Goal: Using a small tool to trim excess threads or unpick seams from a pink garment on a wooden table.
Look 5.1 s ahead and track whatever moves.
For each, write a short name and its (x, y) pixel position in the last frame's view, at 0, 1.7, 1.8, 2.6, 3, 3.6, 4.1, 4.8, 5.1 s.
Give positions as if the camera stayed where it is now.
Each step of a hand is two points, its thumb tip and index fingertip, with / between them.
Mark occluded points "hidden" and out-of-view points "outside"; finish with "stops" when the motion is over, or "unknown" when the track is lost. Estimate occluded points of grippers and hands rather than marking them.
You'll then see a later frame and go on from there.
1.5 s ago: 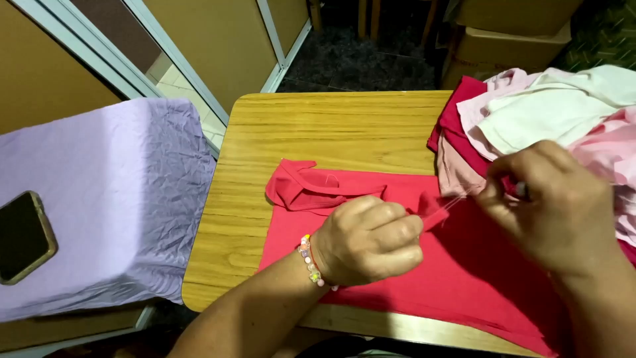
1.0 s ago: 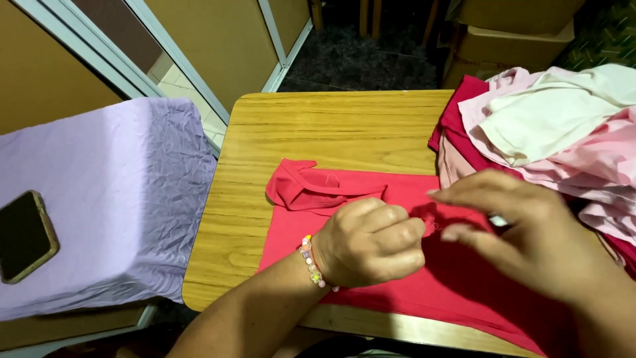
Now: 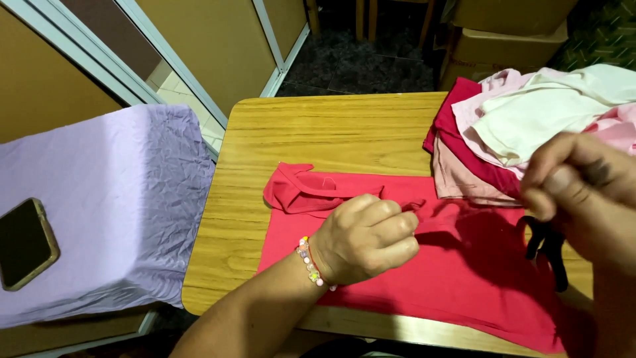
scissors with red and black handles: (594, 175) hidden hidden (496, 221) (499, 222) (493, 222) (550, 208) (485, 207) (500, 214)
left hand: (399, 219)/(397, 243) (393, 207)/(375, 201) (390, 198)/(379, 204) (402, 211)/(396, 208) (401, 210)/(407, 206) (393, 213)/(412, 202) (407, 217)/(416, 214) (401, 208)/(402, 210) (414, 222)/(421, 219)

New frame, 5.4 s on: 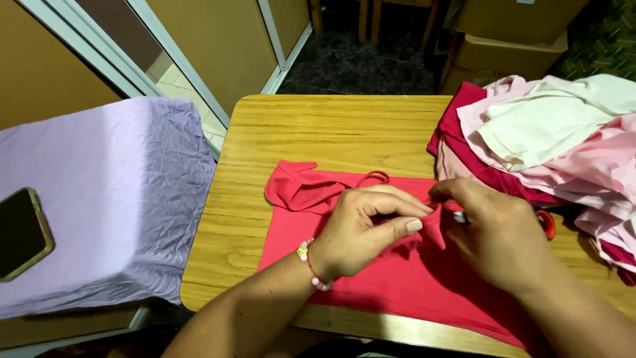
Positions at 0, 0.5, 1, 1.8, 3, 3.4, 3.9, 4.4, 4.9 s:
scissors with red and black handles: (502, 221) (503, 218) (503, 218) (477, 235) (488, 237) (492, 229) (493, 234) (484, 235) (483, 235)
left hand: (420, 223)/(427, 213) (423, 235)/(426, 238) (417, 210)/(426, 217) (417, 217)/(419, 211) (417, 221)/(417, 224) (412, 212)/(415, 212) (413, 210)/(414, 204) (416, 222)/(417, 219) (412, 216)/(417, 213)
right hand: (447, 217)/(436, 195) (450, 219)/(452, 219) (447, 210)/(447, 196) (433, 218)/(433, 209) (433, 222)/(438, 227) (424, 227)/(428, 223) (430, 226)/(444, 199) (432, 213)/(433, 210) (446, 204)/(444, 204)

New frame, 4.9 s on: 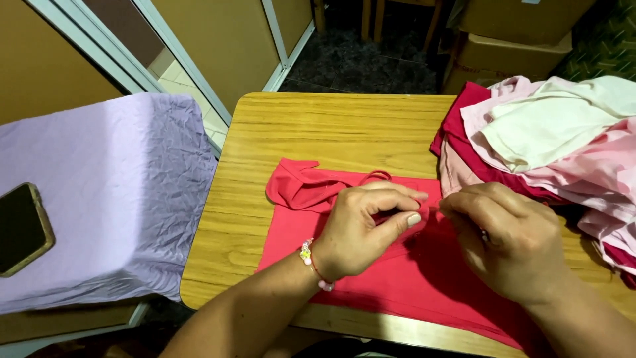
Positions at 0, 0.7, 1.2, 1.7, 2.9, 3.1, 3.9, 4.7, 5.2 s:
scissors with red and black handles: (487, 236) (484, 241) (484, 237) (501, 229) (523, 216) (526, 219) (499, 236) (484, 239) (481, 243)
left hand: (415, 215)/(420, 213) (424, 228)/(425, 223) (423, 222)/(422, 215) (416, 217)/(419, 213) (410, 203)/(417, 208) (410, 202)/(419, 208) (415, 210)/(413, 210) (425, 222)/(426, 218) (422, 222)/(421, 222)
right hand: (450, 205)/(448, 204) (444, 209)/(440, 207) (451, 208)/(445, 205) (473, 200)/(459, 198) (488, 179)/(483, 186) (500, 181)/(484, 188) (434, 225)/(426, 205) (438, 218)/(436, 210) (435, 221)/(434, 212)

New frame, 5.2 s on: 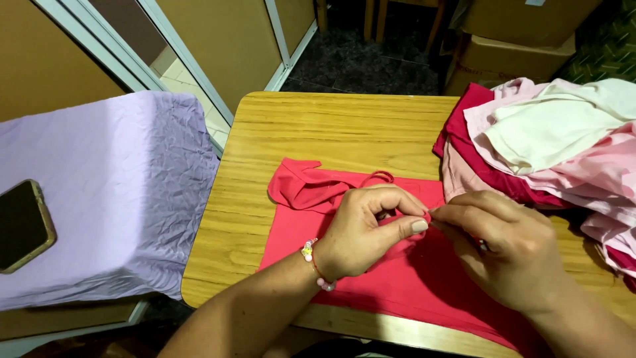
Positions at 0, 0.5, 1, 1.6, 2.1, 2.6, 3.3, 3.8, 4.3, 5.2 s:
scissors with red and black handles: (485, 245) (485, 243) (501, 242) (484, 244) (484, 240) (487, 242) (496, 241) hidden hidden (535, 236)
left hand: (426, 223)/(425, 223) (426, 221)/(428, 218) (423, 217)/(424, 212) (422, 220)/(425, 218) (422, 216)/(424, 214) (423, 222)/(423, 219) (425, 218)/(423, 217) (418, 215)/(420, 212) (413, 209)/(416, 215) (417, 212)/(417, 215)
right hand: (439, 223)/(438, 213) (444, 222)/(435, 208) (448, 217)/(448, 212) (438, 220)/(442, 218) (432, 227)/(438, 201) (432, 221)/(434, 213) (450, 211)/(451, 206) (631, 132)/(601, 130) unknown

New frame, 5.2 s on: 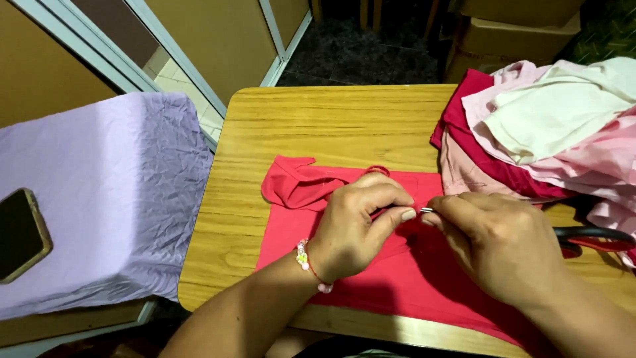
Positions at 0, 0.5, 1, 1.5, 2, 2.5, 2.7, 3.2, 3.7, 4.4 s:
scissors with red and black handles: (537, 230) (535, 230) (536, 233) (537, 232) (539, 222) (518, 222) (517, 220) (525, 219) (553, 243) (543, 240)
left hand: (412, 208)/(412, 212) (414, 210)/(415, 215) (415, 213)/(419, 213) (418, 214)/(422, 215) (420, 220)/(422, 217) (418, 214)/(421, 211) (419, 214)/(420, 213) (421, 217)/(422, 213) (414, 209)/(415, 206) (414, 212)/(418, 208)
right hand: (431, 218)/(441, 215) (431, 216)/(444, 217) (431, 217)/(445, 220) (432, 217)/(443, 219) (430, 224)/(439, 214) (432, 223)/(433, 203) (441, 215)/(437, 206) (449, 210)/(452, 193) (445, 222)/(441, 206) (442, 220)/(437, 204)

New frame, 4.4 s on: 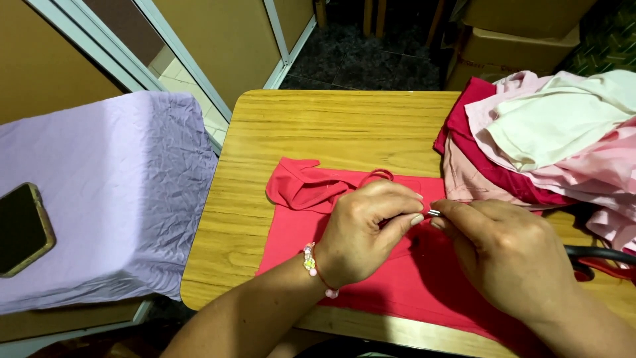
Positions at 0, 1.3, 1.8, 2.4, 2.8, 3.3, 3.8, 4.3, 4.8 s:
scissors with red and black handles: (545, 245) (540, 227) (525, 227) (520, 227) (532, 227) (541, 226) (544, 234) (547, 243) (544, 241)
left hand: (419, 214)/(423, 211) (425, 223)/(429, 223) (423, 219)/(427, 215) (420, 219)/(426, 217) (423, 220)/(423, 220) (424, 220)/(424, 219) (416, 212)/(420, 211) stops
right hand: (445, 224)/(441, 208) (450, 226)/(434, 207) (432, 233)/(441, 207) (442, 226)/(439, 213) (450, 214)/(453, 214) (461, 209)/(466, 205) (494, 203)/(465, 166) (447, 223)/(450, 217) (445, 221)/(451, 221)

